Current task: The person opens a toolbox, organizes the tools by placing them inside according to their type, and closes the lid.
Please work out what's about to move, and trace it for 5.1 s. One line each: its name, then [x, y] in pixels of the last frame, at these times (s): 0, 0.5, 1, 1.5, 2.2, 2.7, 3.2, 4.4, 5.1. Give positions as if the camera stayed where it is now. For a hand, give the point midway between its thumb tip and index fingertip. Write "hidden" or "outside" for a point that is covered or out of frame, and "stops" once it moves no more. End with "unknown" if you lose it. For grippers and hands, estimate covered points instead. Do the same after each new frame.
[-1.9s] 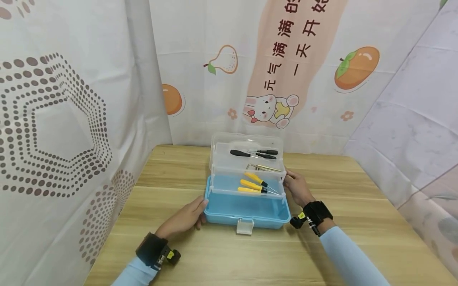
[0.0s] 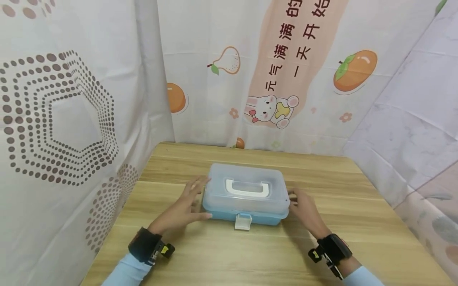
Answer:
blue toolbox with translucent lid: [246, 195] [245, 195] [245, 193] [246, 194] [244, 193] [246, 194] [246, 193] [302, 164] hidden
left hand: [212, 197] [220, 199] [220, 199] [220, 199] [219, 199] [214, 195] [215, 197] [277, 166] unknown
right hand: [291, 199] [261, 238] [251, 229] [246, 208] [244, 209] [280, 200] [278, 201] [330, 175] unknown

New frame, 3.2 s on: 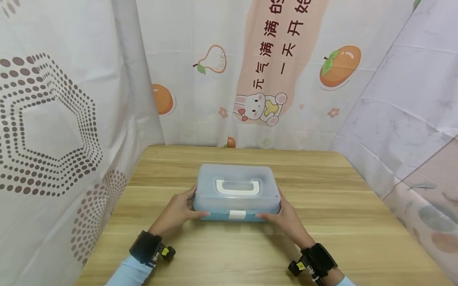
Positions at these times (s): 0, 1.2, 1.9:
blue toolbox with translucent lid: [237, 193] [292, 161] hidden
left hand: [206, 198] [267, 164] unknown
right hand: [270, 199] [320, 171] unknown

